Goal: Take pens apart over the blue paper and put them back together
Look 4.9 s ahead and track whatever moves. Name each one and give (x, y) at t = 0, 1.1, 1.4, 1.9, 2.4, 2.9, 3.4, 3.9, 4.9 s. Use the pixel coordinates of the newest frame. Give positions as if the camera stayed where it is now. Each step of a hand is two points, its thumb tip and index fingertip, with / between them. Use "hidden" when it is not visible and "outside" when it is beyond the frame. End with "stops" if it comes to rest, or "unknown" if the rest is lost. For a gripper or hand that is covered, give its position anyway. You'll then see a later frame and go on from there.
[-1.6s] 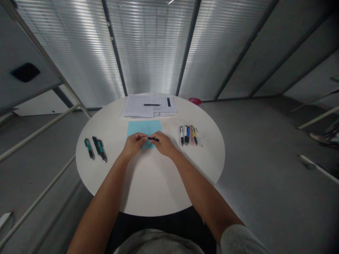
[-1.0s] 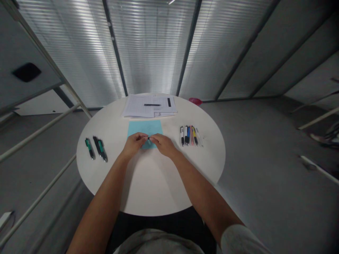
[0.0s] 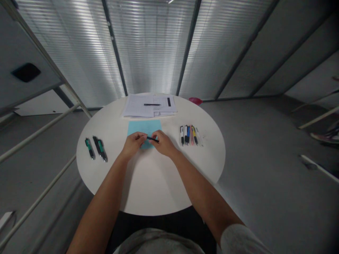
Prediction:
black pen: (150, 138) (149, 134) (160, 129) (167, 134) (168, 137) (165, 133) (161, 135) (166, 132) (162, 128)
left hand: (147, 136)/(147, 137) (140, 131)/(139, 134) (149, 138)/(148, 136) (144, 138)/(145, 139) (143, 142)/(143, 140) stops
right hand: (150, 140)/(151, 138) (156, 132)/(157, 132) (175, 121)/(163, 126) (179, 121)/(172, 130) (170, 121)/(168, 130) (157, 130)/(158, 133) (155, 133)/(155, 138) (160, 128)/(161, 138) (158, 132)/(161, 123)

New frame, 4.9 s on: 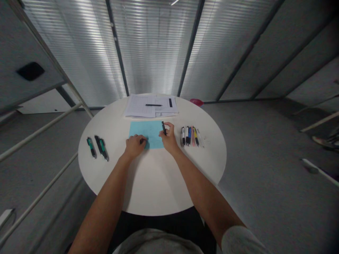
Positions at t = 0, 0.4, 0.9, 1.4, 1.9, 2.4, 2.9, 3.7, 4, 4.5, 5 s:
black pen: (164, 129) (171, 126) (179, 129) (183, 135) stops
green pen with black grip: (104, 149) (104, 149) (104, 149) (104, 149) (104, 149) (104, 149) (104, 151) (104, 151) (105, 148) (150, 136) (150, 131)
left hand: (144, 141)/(146, 140) (144, 141)/(146, 140) (144, 141)/(145, 140) (144, 141)/(145, 140) (142, 140)/(144, 138) (127, 139)/(122, 136) (121, 138)/(114, 136) (112, 140)/(111, 137) (112, 138)/(114, 135) (148, 137)/(147, 132) (138, 132)/(140, 133)
right hand: (160, 132)/(163, 124) (171, 135)/(167, 126) (179, 134)/(176, 130) (166, 134)/(163, 128) (156, 141)/(153, 136) (157, 141)/(154, 137) (157, 141)/(154, 137) (157, 141)/(154, 137) (156, 141)/(154, 137) (153, 138)/(151, 133) (158, 132)/(159, 130)

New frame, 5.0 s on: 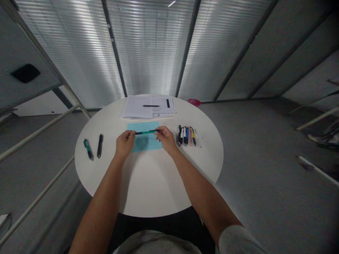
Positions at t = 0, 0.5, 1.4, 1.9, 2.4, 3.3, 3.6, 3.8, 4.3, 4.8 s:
right hand: (155, 133)/(156, 130) (160, 128)/(160, 129) stops

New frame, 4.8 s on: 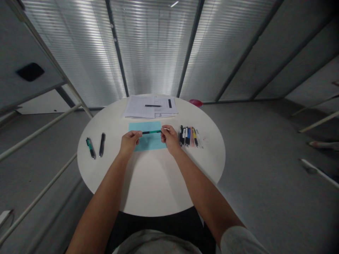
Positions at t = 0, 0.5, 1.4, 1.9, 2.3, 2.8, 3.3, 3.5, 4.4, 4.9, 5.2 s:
green pen with black grip: (152, 132) (152, 132) (152, 133) (153, 131) (152, 131) (159, 129) (163, 129) (165, 128) (157, 130) (156, 135) (155, 136)
right hand: (162, 129)/(164, 128) (162, 128)/(162, 129) (162, 129)/(161, 130) (160, 131)/(161, 128) (161, 129)/(161, 130) (168, 124)/(168, 128) (174, 122)/(172, 127) (177, 121)/(174, 126) (164, 131)/(164, 130) (163, 138)/(161, 135) (161, 138)/(159, 134)

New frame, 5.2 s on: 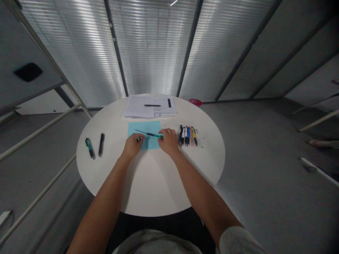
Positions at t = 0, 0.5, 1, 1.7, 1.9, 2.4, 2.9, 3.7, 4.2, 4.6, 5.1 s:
green pen with black grip: (155, 135) (155, 135) (156, 135) (152, 139) (153, 137) (155, 136) (156, 135) (162, 132) (163, 130) stops
right hand: (161, 138)/(159, 134) (151, 143)/(149, 141) (158, 139)/(155, 135) (156, 140)/(151, 137) (156, 138)/(152, 136) (157, 136)/(154, 135) (158, 134)/(160, 131) (161, 129)/(161, 125) (167, 126)/(167, 123) (165, 127)/(165, 124) (168, 127)/(168, 123)

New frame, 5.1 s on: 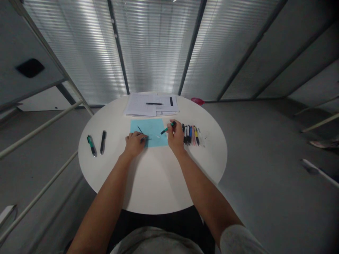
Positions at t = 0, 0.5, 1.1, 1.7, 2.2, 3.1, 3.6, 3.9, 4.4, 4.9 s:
green pen with black grip: (168, 128) (166, 130) (164, 130) (164, 130) (164, 131) (166, 124) (158, 136) (158, 136) (157, 135) (160, 133)
left hand: (144, 140)/(147, 137) (143, 137)/(144, 132) (135, 137)/(137, 134) (137, 138)/(138, 135) (141, 138)/(144, 134) (142, 139)/(144, 135) (142, 139)/(144, 136) (142, 139)/(145, 136) (146, 138)/(148, 135) (151, 137)/(151, 137)
right hand: (170, 125)/(170, 122) (167, 134)/(162, 131) (166, 133)/(163, 130) (162, 136)/(159, 132) (163, 136)/(160, 132) (168, 131)/(168, 122) (158, 138)/(158, 137) (158, 137)/(158, 136) (156, 135)/(153, 133) (154, 135)/(154, 135)

